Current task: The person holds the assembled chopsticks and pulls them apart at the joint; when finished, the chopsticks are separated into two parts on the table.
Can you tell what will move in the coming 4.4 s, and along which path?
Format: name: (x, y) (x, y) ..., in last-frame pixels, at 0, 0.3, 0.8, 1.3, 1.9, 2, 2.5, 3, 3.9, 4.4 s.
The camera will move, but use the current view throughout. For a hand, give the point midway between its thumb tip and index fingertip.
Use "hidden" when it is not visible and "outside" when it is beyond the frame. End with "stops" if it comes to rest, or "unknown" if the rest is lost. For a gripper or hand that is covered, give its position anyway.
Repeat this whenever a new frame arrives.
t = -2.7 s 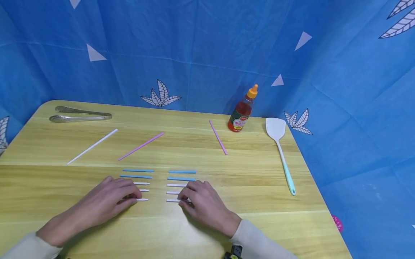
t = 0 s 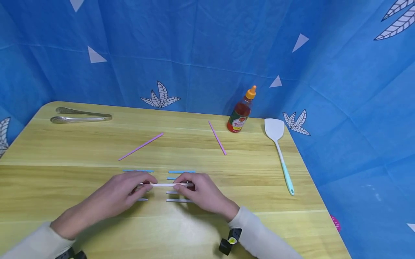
white chopstick half: (152, 185) (152, 186) (152, 191) (118, 178) (129, 202) (129, 206) (132, 208) (132, 208) (127, 207) (127, 207)
white chopstick half: (180, 185) (180, 186) (180, 192) (210, 177) (184, 204) (183, 207) (180, 208) stops
left hand: (157, 185) (160, 187) (158, 193) (125, 181) (134, 203) (135, 204) (138, 209) (138, 208) (139, 155) (139, 152)
right hand: (175, 186) (175, 188) (177, 196) (206, 180) (185, 204) (183, 206) (180, 207) (179, 207) (179, 207) (179, 204)

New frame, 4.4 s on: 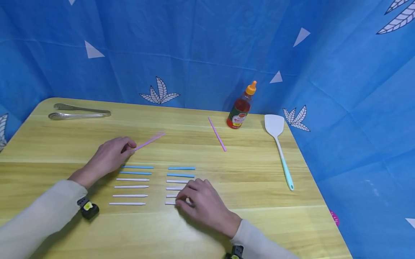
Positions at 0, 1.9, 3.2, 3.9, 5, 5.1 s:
pink chopstick half: (132, 150) hidden (142, 157) (142, 160) stops
pink chopstick half: (154, 139) (194, 156) (186, 157) (180, 161) stops
right hand: (179, 200) (193, 157) (184, 158) (179, 161) (222, 143) (222, 144)

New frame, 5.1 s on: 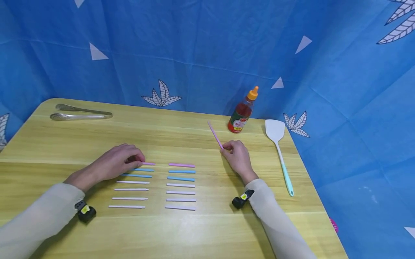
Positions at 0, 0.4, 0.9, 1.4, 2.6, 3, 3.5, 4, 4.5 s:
pink chopstick half: (213, 131) (194, 139) (158, 158) (159, 158) (147, 151) (128, 146) (141, 153) (144, 156) hidden
pink chopstick half: (222, 147) (215, 148) (185, 158) (185, 155) (193, 152) (217, 145) (194, 151) (182, 157) hidden
left hand: (146, 163) (147, 162) (157, 147) (163, 158) (150, 152) (137, 145) (148, 152) (151, 156) unknown
right hand: (223, 148) (218, 148) (193, 157) (185, 156) (199, 150) (214, 144) (192, 151) (181, 158) unknown

